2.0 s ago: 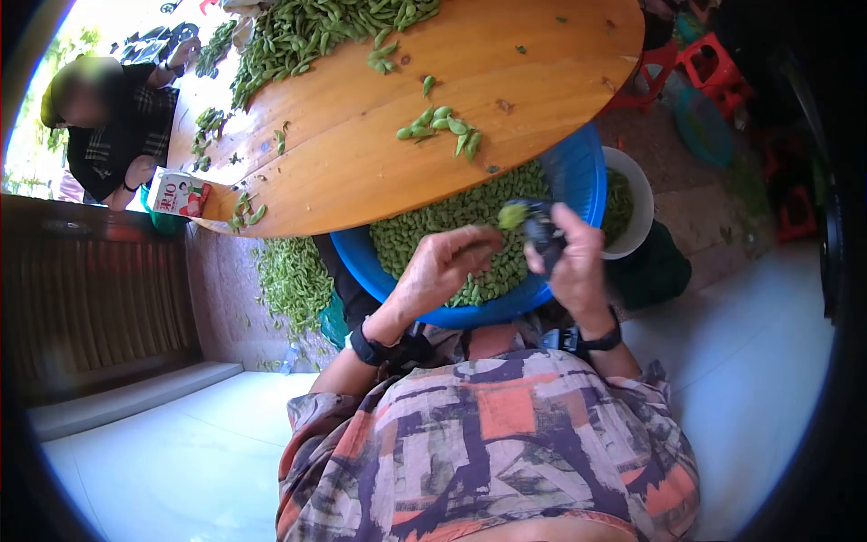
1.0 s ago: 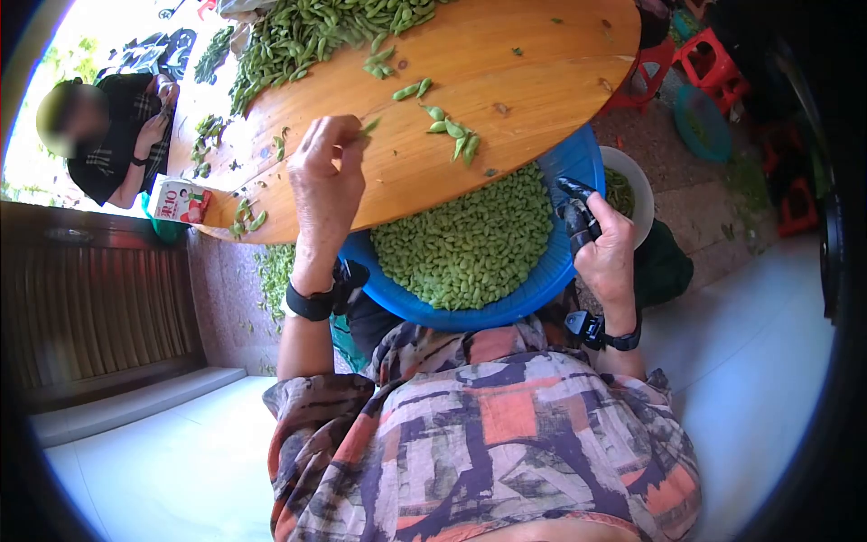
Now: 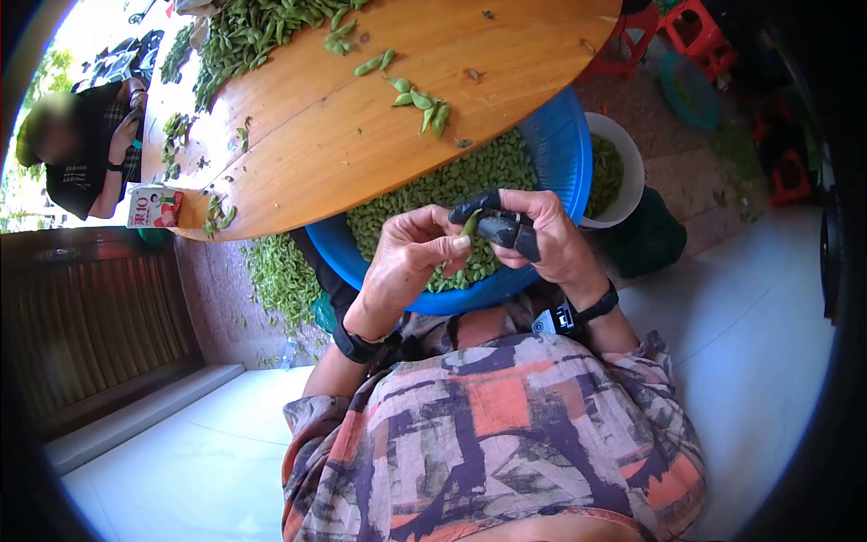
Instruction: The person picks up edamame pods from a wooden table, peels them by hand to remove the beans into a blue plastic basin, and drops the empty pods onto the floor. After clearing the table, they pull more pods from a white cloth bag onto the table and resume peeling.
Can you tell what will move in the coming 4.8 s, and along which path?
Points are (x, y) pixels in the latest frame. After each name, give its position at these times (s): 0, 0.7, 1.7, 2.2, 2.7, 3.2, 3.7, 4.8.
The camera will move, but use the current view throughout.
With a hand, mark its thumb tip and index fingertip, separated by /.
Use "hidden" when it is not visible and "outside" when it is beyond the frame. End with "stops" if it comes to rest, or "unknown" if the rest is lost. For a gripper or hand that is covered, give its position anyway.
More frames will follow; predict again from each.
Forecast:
green edamame pod: (428, 118) (428, 118) (428, 118) (408, 111) (475, 205) (484, 213) (477, 218) hidden
left hand: (466, 239)/(464, 228) (454, 217)/(461, 236) (425, 133)/(417, 121) (408, 125)/(407, 106) (458, 210)/(461, 215) (472, 215)/(469, 223) (472, 224)/(471, 241) (430, 119)/(432, 107)
right hand: (498, 220)/(477, 227) (482, 232)/(476, 223) (647, 193)/(640, 156) (583, 179)/(570, 154) (498, 215)/(501, 234) (503, 219)/(497, 208) (498, 236)/(489, 226) (646, 190)/(641, 146)

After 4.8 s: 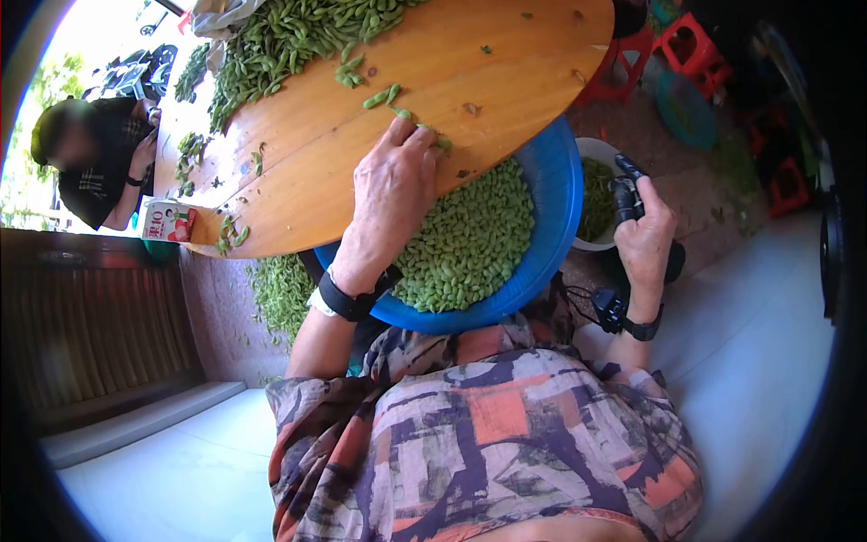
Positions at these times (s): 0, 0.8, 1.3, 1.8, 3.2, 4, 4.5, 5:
green edamame pod: (442, 144) (467, 215) (474, 226) (474, 252) (479, 216) (581, 190) hidden hidden
green edamame pod: (419, 128) (419, 128) (419, 128) (419, 128) (419, 128) (419, 128) (418, 122) (469, 210)
left hand: (432, 151)/(433, 140) (454, 216)/(450, 229) (464, 219)/(466, 242) (470, 256)/(468, 253) (461, 241)/(472, 228) (454, 253)/(466, 241) (407, 127)/(408, 111) (465, 221)/(460, 209)
right hand: (634, 211)/(628, 170) (495, 229)/(465, 230) (492, 244)/(480, 229) (503, 271)/(497, 255) (501, 223)/(492, 198) (600, 204)/(595, 190) (626, 206)/(620, 178) (511, 217)/(498, 209)

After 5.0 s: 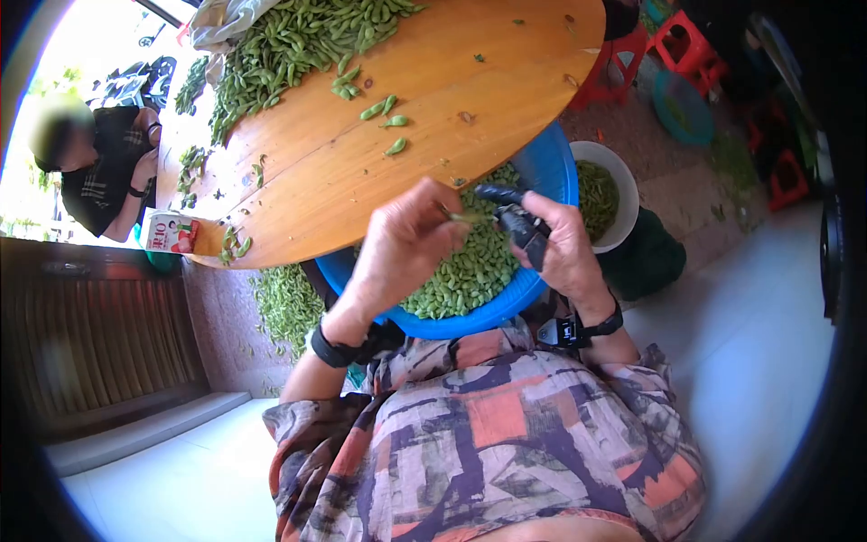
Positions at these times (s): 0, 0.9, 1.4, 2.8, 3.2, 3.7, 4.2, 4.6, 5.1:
green edamame pod: (465, 217) (476, 249) (469, 252) hidden hidden hidden hidden hidden hidden
green edamame pod: (397, 121) (397, 121) (397, 121) (397, 121) (427, 168) (466, 233) (467, 240) (600, 164) hidden
green edamame pod: (389, 103) (389, 103) (389, 103) (389, 103) (389, 103) (389, 103) (389, 103) (389, 103) (427, 164)
left hand: (461, 228)/(456, 216) (469, 259)/(457, 238) (474, 265)/(465, 244) (420, 202)/(435, 189) (392, 117)/(391, 108) (461, 234)/(466, 235) (460, 241)/(458, 245) (416, 137)/(414, 118) (392, 94)/(393, 90)
right hand: (507, 223)/(494, 215) (497, 251)/(483, 252) (488, 258)/(480, 267) (631, 212)/(624, 183) (608, 211)/(600, 184) (491, 241)/(465, 226) (492, 258)/(476, 243) (623, 200)/(616, 176) (602, 196)/(597, 175)

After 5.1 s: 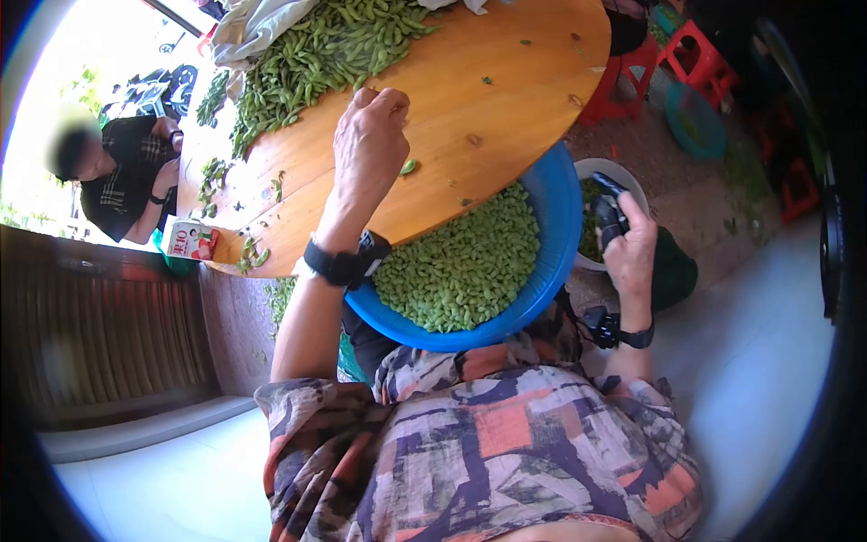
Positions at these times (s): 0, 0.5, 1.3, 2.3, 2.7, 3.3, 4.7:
green edamame pod: (435, 183) (471, 247) (478, 276) hidden hidden hidden hidden
left hand: (403, 116)/(403, 111) (467, 257)/(450, 209) (468, 275)/(476, 243) (489, 267)/(489, 227) (405, 161)/(403, 154) (432, 219)/(431, 216) (563, 203)/(521, 139)
right hand: (606, 212)/(601, 192) (498, 251)/(486, 259) (498, 275)/(475, 258) (501, 237)/(494, 227) (652, 195)/(650, 178) (549, 227)/(542, 208) (637, 201)/(637, 179)

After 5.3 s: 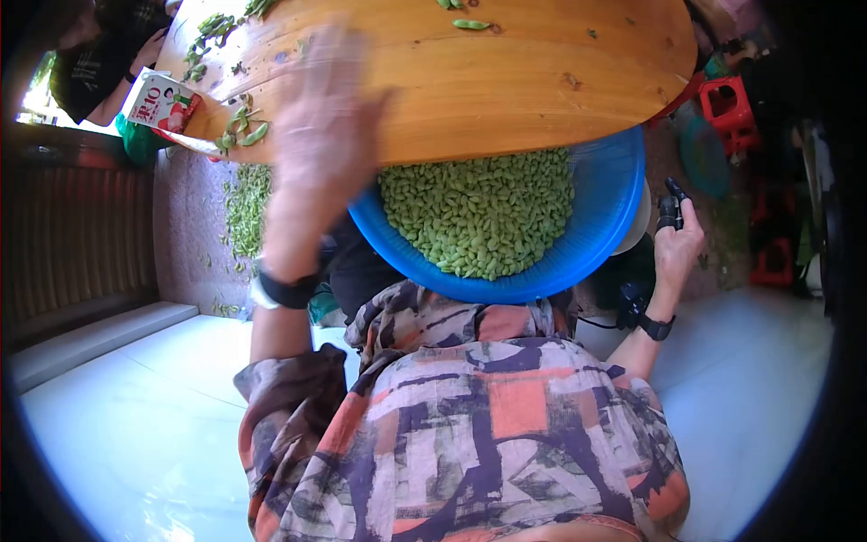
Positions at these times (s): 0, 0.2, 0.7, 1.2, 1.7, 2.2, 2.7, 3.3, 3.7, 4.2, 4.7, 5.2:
left hand: (385, 92)/(359, 37) (516, 144)/(513, 88) (449, 205)/(463, 197) (477, 215)/(485, 207) (458, 201)/(460, 197) (454, 215)/(453, 209) (262, 203)/(261, 216) (523, 194)/(530, 182) (522, 187)/(525, 181) (514, 190)/(511, 184) (504, 203)/(505, 196) (255, 231)/(252, 214)
right hand: (671, 212)/(673, 184) (669, 219)/(672, 192) (657, 208)/(660, 190) (656, 218)/(659, 199) (653, 223)/(656, 202) (654, 225)/(656, 203) (656, 220)/(660, 197) (657, 243)/(660, 218) (655, 242)/(658, 212) (651, 242)/(655, 216) (651, 245)/(654, 214) (661, 234)/(662, 208)

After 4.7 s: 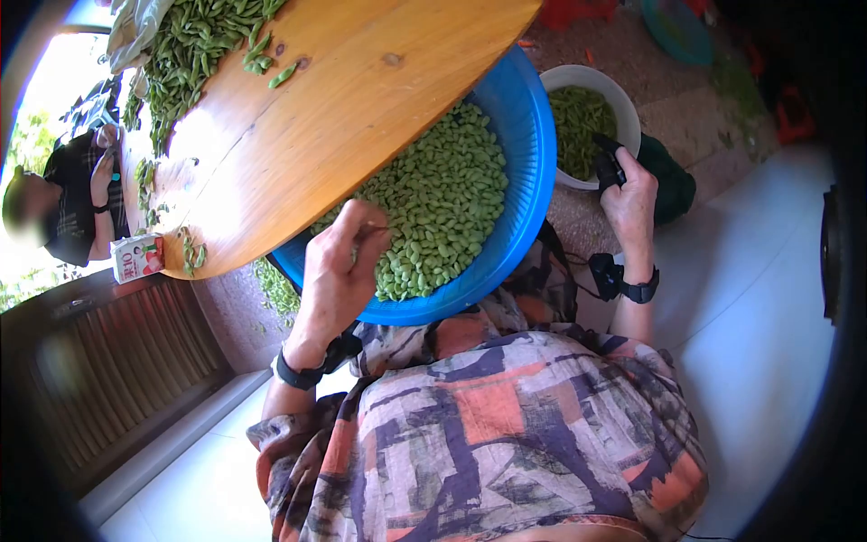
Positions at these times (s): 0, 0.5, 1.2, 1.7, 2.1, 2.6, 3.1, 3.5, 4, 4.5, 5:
blue plastic basin: (412, 194) (412, 194) (407, 203) (387, 216) (393, 217) (403, 203) (407, 198) (399, 204) (389, 213) (381, 230) (381, 230)
left hand: (384, 235)/(379, 229) (247, 316)/(239, 305) (285, 247)/(270, 232) (258, 274)/(263, 267) (263, 272)/(263, 261) (405, 248)/(407, 232) (459, 159)/(460, 154) (466, 159)/(465, 153) (369, 215)/(367, 215) (293, 221)/(237, 171) (206, 210)/(178, 191)
right hand: (613, 179)/(602, 142) (615, 163)/(605, 131) (542, 131)/(544, 122) (541, 129)/(547, 126) (541, 119)/(543, 111) (542, 130)/(552, 111) (539, 137)/(549, 116) (544, 137)/(549, 112) (545, 132)/(550, 126) (616, 92)/(609, 67) (594, 68)/(582, 39)

